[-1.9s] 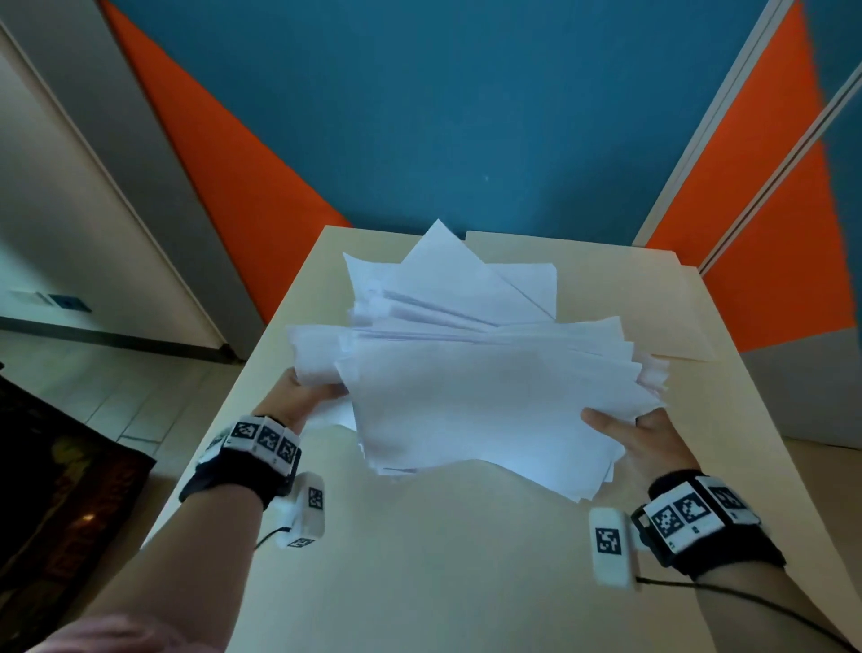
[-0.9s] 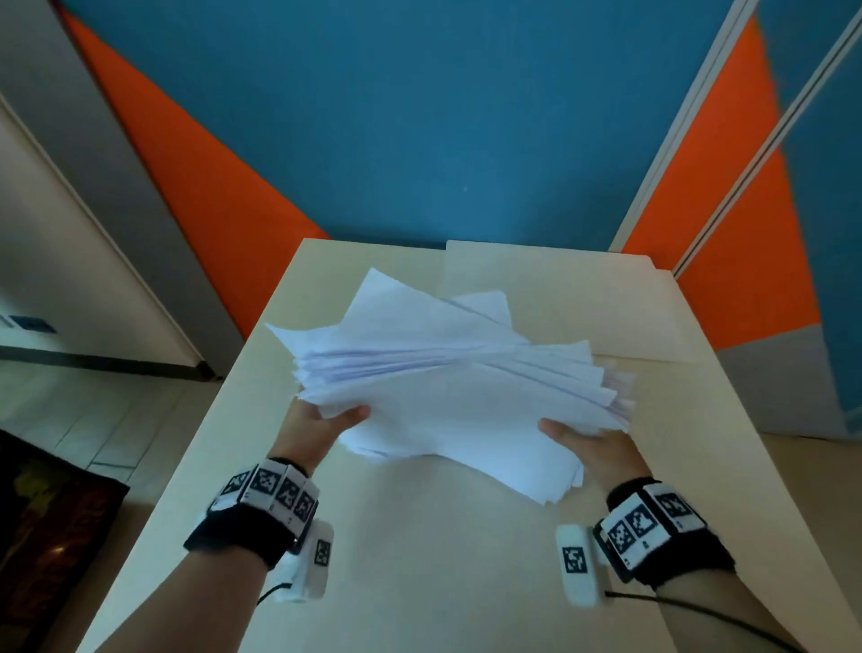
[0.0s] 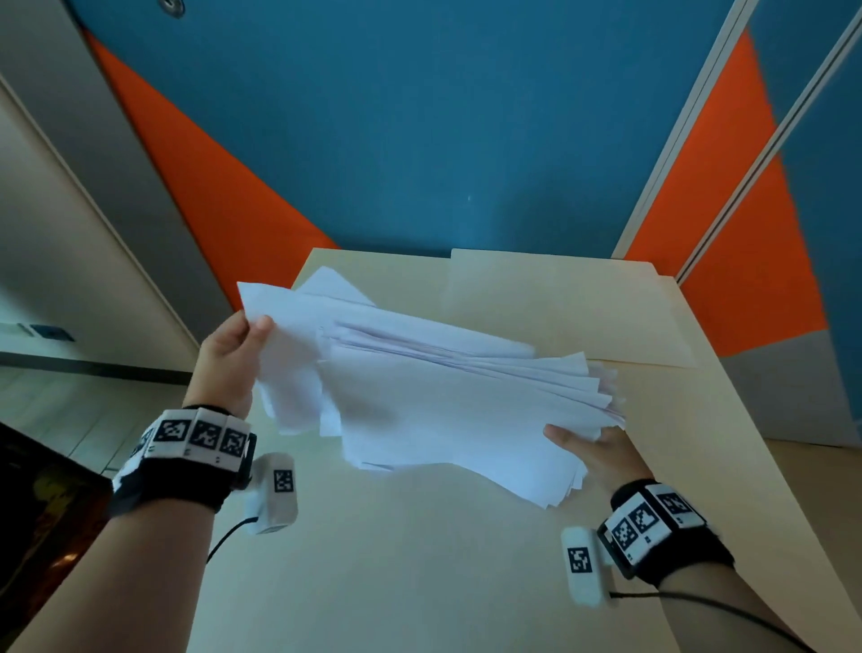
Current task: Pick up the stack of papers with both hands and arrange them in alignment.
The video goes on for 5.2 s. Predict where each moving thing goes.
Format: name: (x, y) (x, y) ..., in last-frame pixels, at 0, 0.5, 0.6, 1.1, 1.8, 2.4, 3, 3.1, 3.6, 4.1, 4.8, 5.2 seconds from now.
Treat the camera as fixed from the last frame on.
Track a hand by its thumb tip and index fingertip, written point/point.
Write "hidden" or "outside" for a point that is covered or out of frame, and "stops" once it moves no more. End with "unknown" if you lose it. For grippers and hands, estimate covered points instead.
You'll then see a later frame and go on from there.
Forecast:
stack of white papers: (438, 393) (437, 386) (439, 387) (467, 397) (459, 419) (469, 382) (480, 332) (485, 335) (429, 389) (431, 428) (432, 383) (469, 321)
left hand: (265, 318)/(286, 320) (301, 360)/(302, 355) (307, 363)/(309, 354) (289, 410)/(312, 342) (371, 405)/(372, 381) (376, 380)/(369, 378) (396, 410)/(398, 396) (396, 417)/(386, 393) (362, 364)/(358, 354) (368, 401)/(361, 376) (351, 386)/(354, 354) (392, 366)/(374, 316)
right hand: (550, 431)/(551, 420) (553, 414)/(560, 410) (542, 418)/(554, 405) (556, 417)/(569, 420) (540, 412)/(551, 402) (546, 407)/(562, 403) (526, 397)/(520, 377) (541, 389)/(540, 386) (536, 412)/(530, 369) (550, 347)/(566, 351) (517, 400)/(528, 325) (528, 369)/(551, 323)

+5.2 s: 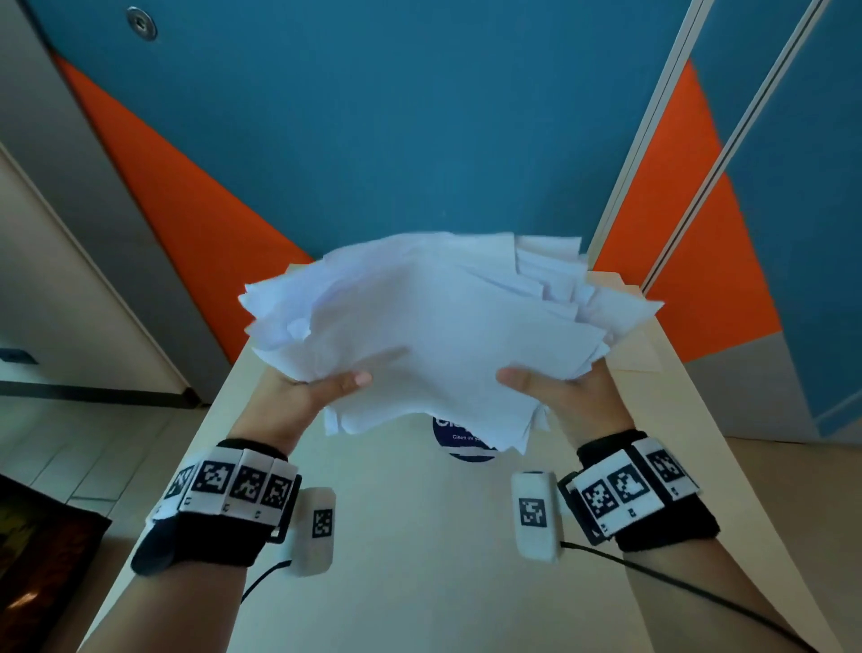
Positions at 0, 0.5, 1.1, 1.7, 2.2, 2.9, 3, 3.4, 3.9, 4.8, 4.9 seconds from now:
stack of white papers: (438, 334) (436, 343) (428, 418) (443, 407) (448, 408) (450, 367) (444, 418) (442, 421) (441, 419) (437, 388) (449, 381)
left hand: (365, 380)/(347, 332) (390, 356)/(383, 321) (371, 391)/(343, 343) (404, 367)/(366, 258) (456, 333)/(450, 327) (365, 405)/(354, 354) (370, 441)/(359, 392) (364, 423)/(355, 387) (364, 414)/(354, 374) (329, 372)/(337, 360) (331, 380)/(336, 357)
right hand: (495, 379)/(516, 334) (491, 352)/(511, 345) (484, 413)/(493, 382) (488, 408)/(501, 376) (492, 413)/(505, 415) (523, 409)/(538, 383) (519, 437)/(534, 413) (531, 414)/(558, 373) (559, 380)/(562, 363) (534, 433)/(548, 419) (560, 413)/(561, 395)

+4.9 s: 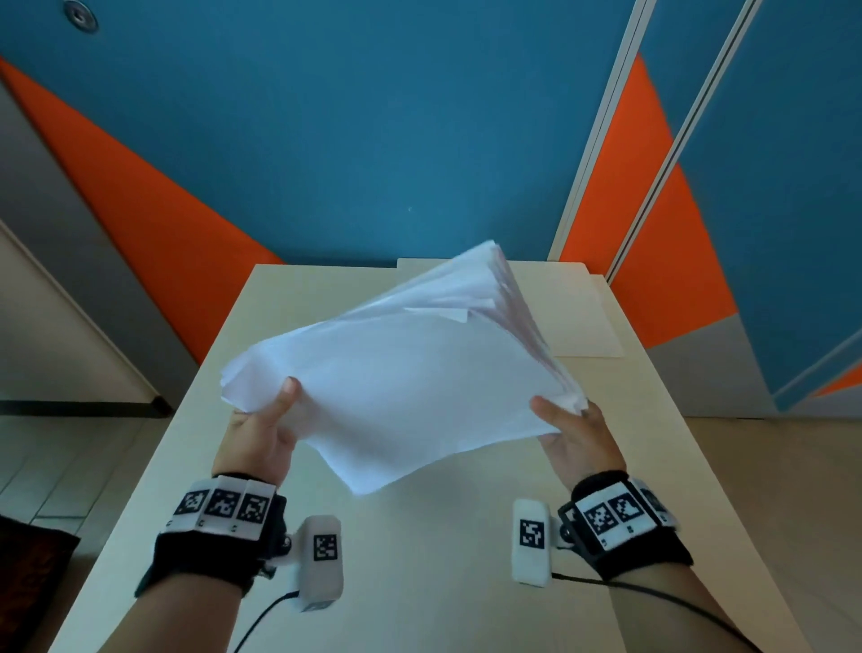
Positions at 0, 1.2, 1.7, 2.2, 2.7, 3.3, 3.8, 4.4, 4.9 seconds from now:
stack of white papers: (411, 374) (445, 396) (445, 397) (442, 403) (446, 406) (442, 401) (435, 381) (439, 388) (445, 393)
left hand: (293, 379)/(298, 356) (381, 366)/(295, 285) (388, 353)/(380, 299) (393, 378)/(363, 319) (400, 420)/(389, 387) (395, 445)/(380, 428) (388, 404)/(384, 380) (324, 393)/(290, 360) (363, 404)/(352, 389)
right hand: (518, 400)/(520, 383) (543, 328)/(547, 312) (522, 318)/(543, 305) (494, 404)/(508, 349) (493, 421)/(509, 403) (483, 434)/(494, 430) (492, 427)/(498, 410) (536, 413)/(533, 387) (531, 406)/(540, 389)

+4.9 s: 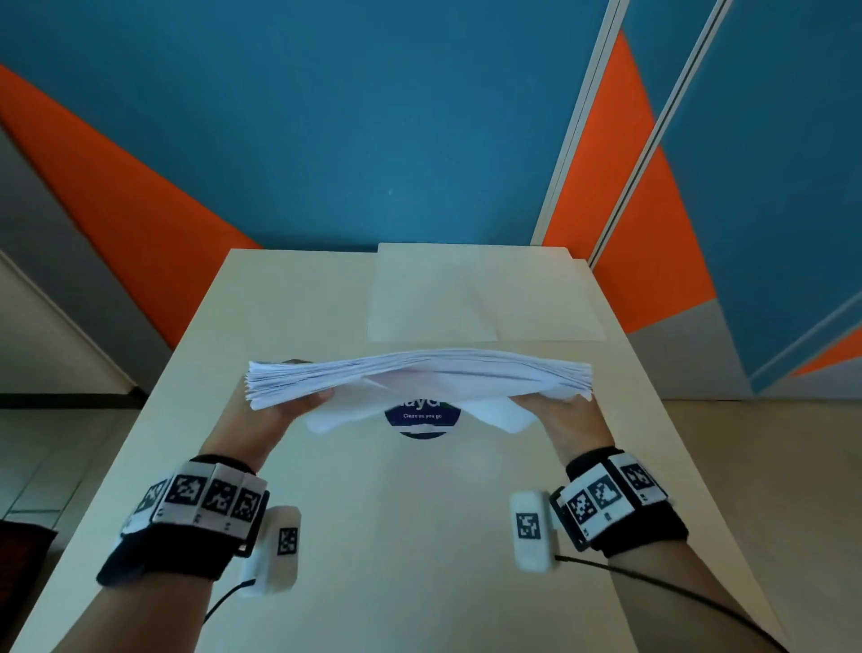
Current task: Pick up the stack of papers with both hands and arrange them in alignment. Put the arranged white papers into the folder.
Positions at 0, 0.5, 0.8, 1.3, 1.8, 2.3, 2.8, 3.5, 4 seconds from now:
stack of white papers: (420, 377) (421, 400) (409, 390) (425, 352) (426, 363) (433, 376) (437, 361) (463, 358) (536, 329)
left hand: (336, 389)/(324, 374) (345, 399)/(340, 382) (329, 384)/(320, 379) (332, 413)/(299, 376) (366, 366)/(341, 313) (369, 349)/(343, 307) (386, 371)/(375, 351) (422, 368)/(416, 371) (430, 320)/(403, 335)
right hand: (508, 389)/(518, 372) (488, 420)/(508, 407) (502, 403)/(503, 401) (530, 340)/(536, 358) (499, 332)/(514, 320) (490, 349)/(506, 324) (482, 371)/(501, 354) (520, 394)/(519, 377) (585, 349)/(577, 350)

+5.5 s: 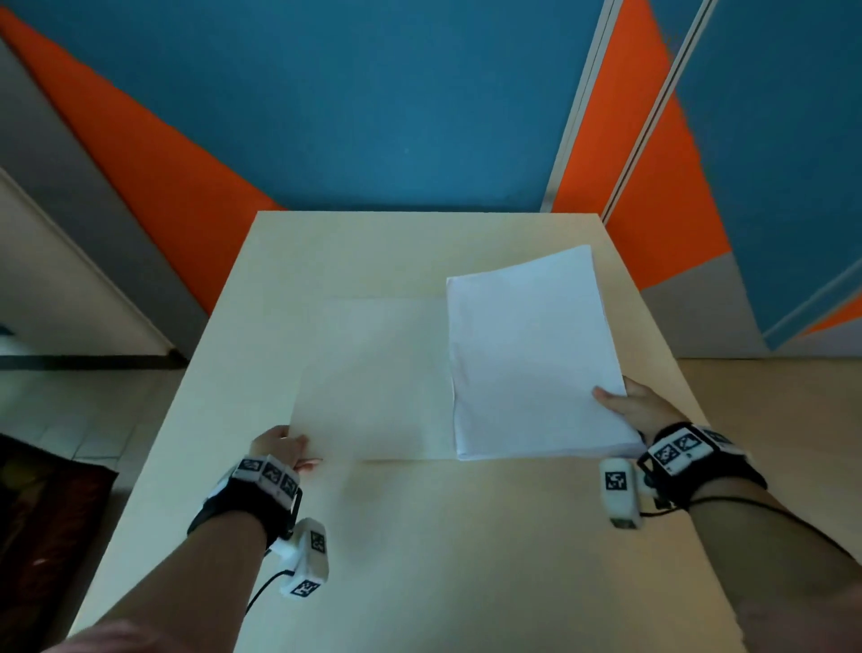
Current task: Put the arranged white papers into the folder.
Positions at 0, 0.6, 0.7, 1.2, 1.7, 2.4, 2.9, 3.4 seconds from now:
stack of white papers: (533, 364) (525, 380) (522, 383) (518, 382) (513, 376) hidden hidden hidden
manila folder: (431, 380) (437, 386) (435, 387) (437, 384) (448, 348) (530, 373) (521, 376) (516, 373)
left hand: (302, 436)/(301, 434) (299, 453)/(296, 449) (298, 454)/(294, 450) (288, 434)/(292, 427) (387, 332)/(391, 337) (486, 424)/(485, 397) (478, 424)/(460, 382) (485, 403)/(458, 367)
right hand: (591, 389)/(586, 381) (572, 395)/(575, 395) (568, 399)/(570, 398) (580, 398)/(574, 386) (571, 394)/(571, 374) (602, 368)/(583, 396) (581, 373)/(585, 360) (579, 365)/(577, 345)

